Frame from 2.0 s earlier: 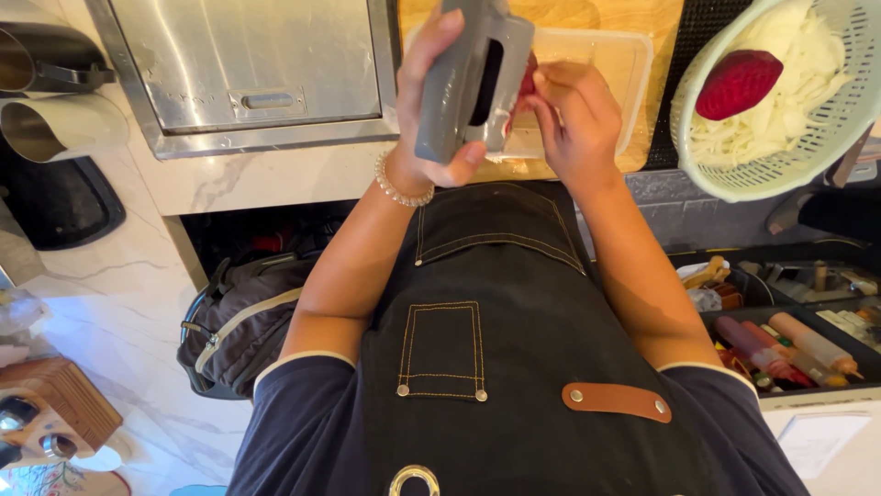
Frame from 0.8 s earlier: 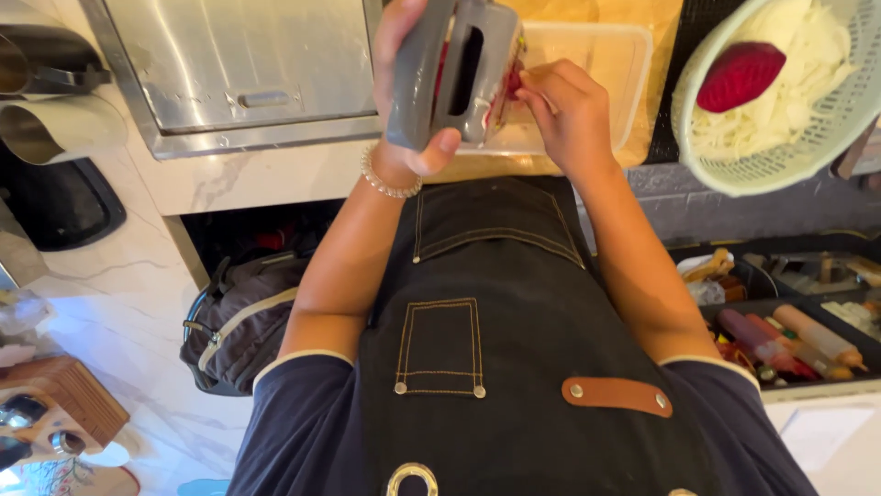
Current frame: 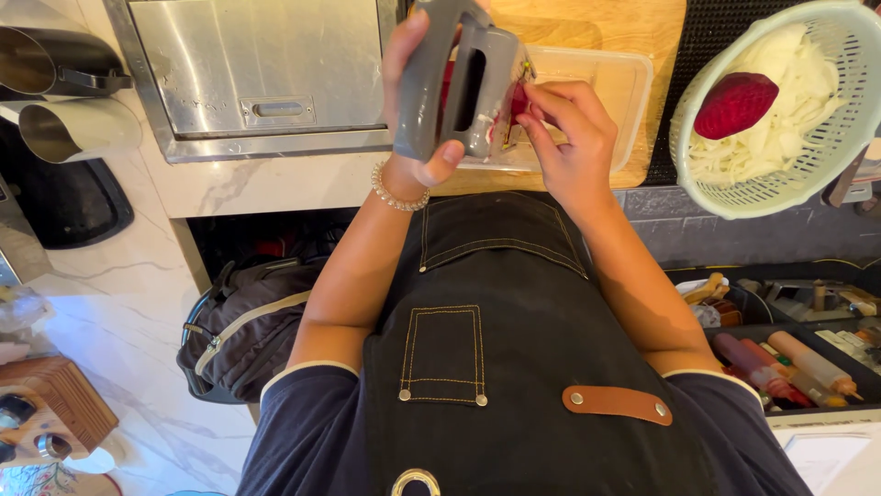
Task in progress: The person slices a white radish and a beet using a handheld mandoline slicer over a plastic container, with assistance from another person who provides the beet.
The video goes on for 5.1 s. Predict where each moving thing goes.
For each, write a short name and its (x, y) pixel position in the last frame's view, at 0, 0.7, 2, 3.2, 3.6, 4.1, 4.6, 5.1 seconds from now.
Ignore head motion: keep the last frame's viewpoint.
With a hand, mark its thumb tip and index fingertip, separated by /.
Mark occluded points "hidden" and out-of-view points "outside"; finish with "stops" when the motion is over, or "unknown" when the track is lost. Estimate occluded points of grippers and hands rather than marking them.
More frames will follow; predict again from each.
left hand: (462, 151)/(420, 23) (478, 156)/(441, 28) (478, 151)/(445, 21) (465, 143)/(427, 14) (452, 144)/(404, 15) (458, 148)/(413, 23) (477, 154)/(445, 26) (476, 147)/(443, 22)
right hand: (521, 114)/(527, 86) (524, 114)/(535, 99) (523, 116)/(536, 108) (529, 103)/(529, 97) (523, 110)/(526, 91) (521, 127)/(526, 104) (533, 101)/(540, 76) (526, 112)/(531, 97)

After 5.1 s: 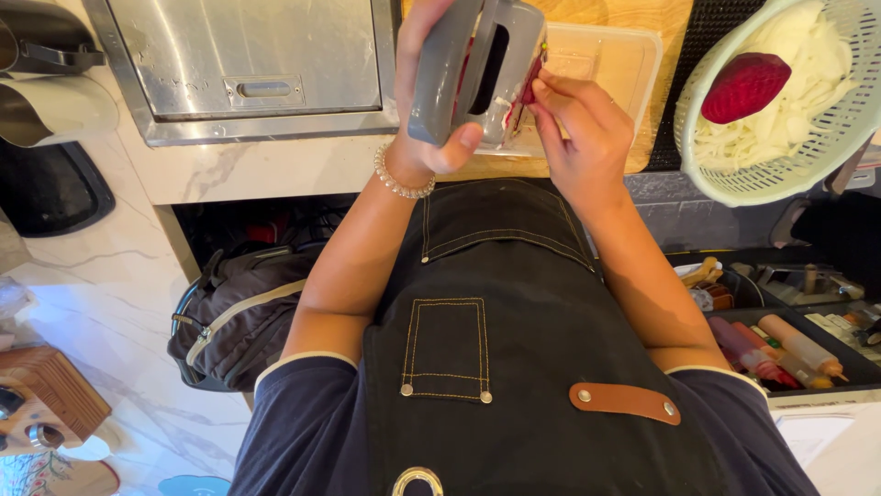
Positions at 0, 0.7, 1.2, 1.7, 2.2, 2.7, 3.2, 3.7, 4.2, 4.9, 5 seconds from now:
small red beet piece: (533, 84) (530, 80) (545, 79) (538, 77) (539, 68) (528, 91) (545, 58) (534, 84) (545, 69) stops
left hand: (483, 136)/outside (478, 127)/outside (476, 127)/(431, 2) (477, 128)/(435, 0) (480, 126)/outside (474, 109)/outside (489, 120)/outside (477, 112)/outside (476, 111)/outside stops
right hand: (533, 97)/(540, 82) (532, 93)/(541, 67) (545, 90)/(552, 66) (539, 88)/(548, 62) (537, 82)/(549, 57) (527, 99)/(540, 76) (546, 72)/(556, 43) (534, 91)/(543, 66) (549, 77)/(553, 54) (552, 80)/(557, 52) (561, 78)/(568, 49)

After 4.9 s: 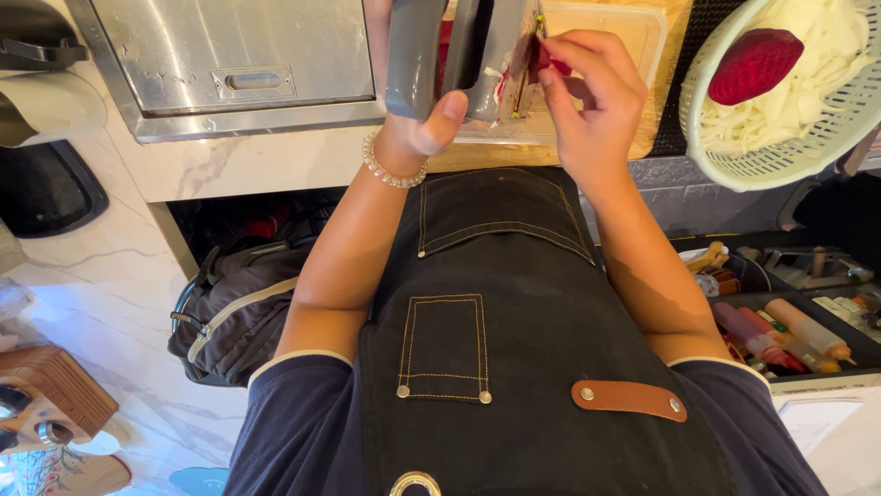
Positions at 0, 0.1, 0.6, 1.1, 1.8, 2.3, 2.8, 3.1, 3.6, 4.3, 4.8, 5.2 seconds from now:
gray handheld mandoline slicer: (463, 48) (463, 49) (467, 49) (485, 55) (484, 54) (483, 51) (486, 54) (483, 57) (477, 55) (484, 55) (479, 49) (472, 52)
small red beet piece: (542, 56) (544, 57) (530, 64) (543, 60) (541, 56) (543, 57) (541, 63) (540, 62) (538, 68) (533, 84) stops
left hand: (463, 101)/outside (464, 101)/outside (470, 106)/outside (486, 115)/(439, 0) (485, 111)/outside (486, 109)/outside (492, 113)/outside (488, 115)/outside (479, 108)/(437, 1) (486, 107)/(447, 1) (481, 100)/(449, 2) (473, 103)/outside
right hand: (545, 70)/(549, 41) (555, 68)/(560, 38) (534, 76)/(540, 50) (536, 74)/(546, 47) (540, 79)/(550, 62) (543, 68)/(556, 47) (539, 81)/(552, 61) (542, 76)/(554, 58) (545, 78)/(555, 61) (541, 78)/(550, 65) (543, 75)/(554, 58) (536, 91)/(542, 67)

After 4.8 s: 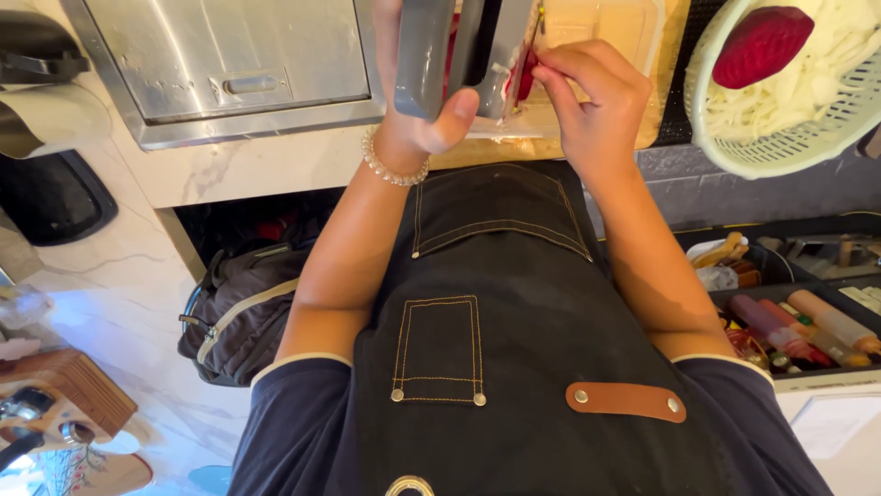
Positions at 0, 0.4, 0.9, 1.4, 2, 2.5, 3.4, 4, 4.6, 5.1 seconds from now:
gray handheld mandoline slicer: (468, 47) (460, 50) (460, 53) (463, 54) (466, 54) (462, 53) (464, 52) (475, 58) (475, 56) (487, 62)
small red beet piece: (529, 72) (526, 75) (524, 78) (531, 60) (537, 59) (533, 59) (522, 82) (530, 65) (527, 66) (530, 91)
left hand: (473, 99)/(434, 0) (465, 102)/outside (462, 105)/outside (469, 106)/outside (467, 114)/outside (467, 107)/outside (468, 118)/outside (482, 128)/outside (480, 122)/outside (484, 132)/(447, 2)
right hand: (536, 68)/(546, 51) (531, 85)/(536, 60) (528, 89)/(535, 63) (536, 74)/(546, 46) (544, 68)/(547, 43) (538, 81)/(544, 65) (530, 84)/(540, 68) (527, 77)/(538, 62) (527, 81)/(542, 53) (533, 80)/(542, 74)

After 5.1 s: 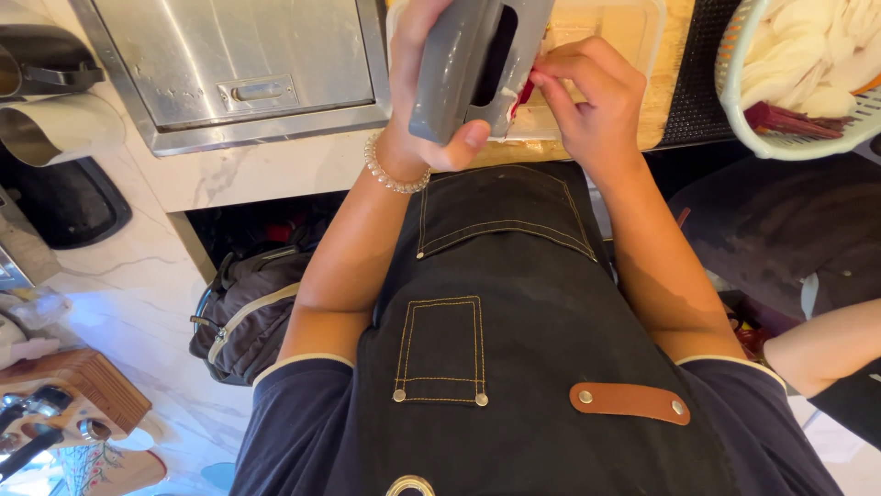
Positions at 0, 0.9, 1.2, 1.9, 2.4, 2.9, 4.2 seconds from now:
gray handheld mandoline slicer: (483, 58) (446, 49) (443, 53) (435, 47) (423, 47) (425, 41) (437, 51)
small red beet piece: (529, 85) (513, 80) (513, 77) (519, 73) (536, 63) (533, 62) (545, 59)
left hand: (481, 127)/outside (443, 100)/outside (438, 105)/(396, 2) (425, 98)/outside (391, 93)/outside (395, 92)/outside (431, 98)/(386, 1)
right hand: (532, 75)/(541, 68) (515, 102)/(526, 69) (513, 102)/(523, 72) (516, 91)/(527, 67) (545, 68)/(537, 56) (535, 73)/(547, 63) (552, 71)/(560, 63)

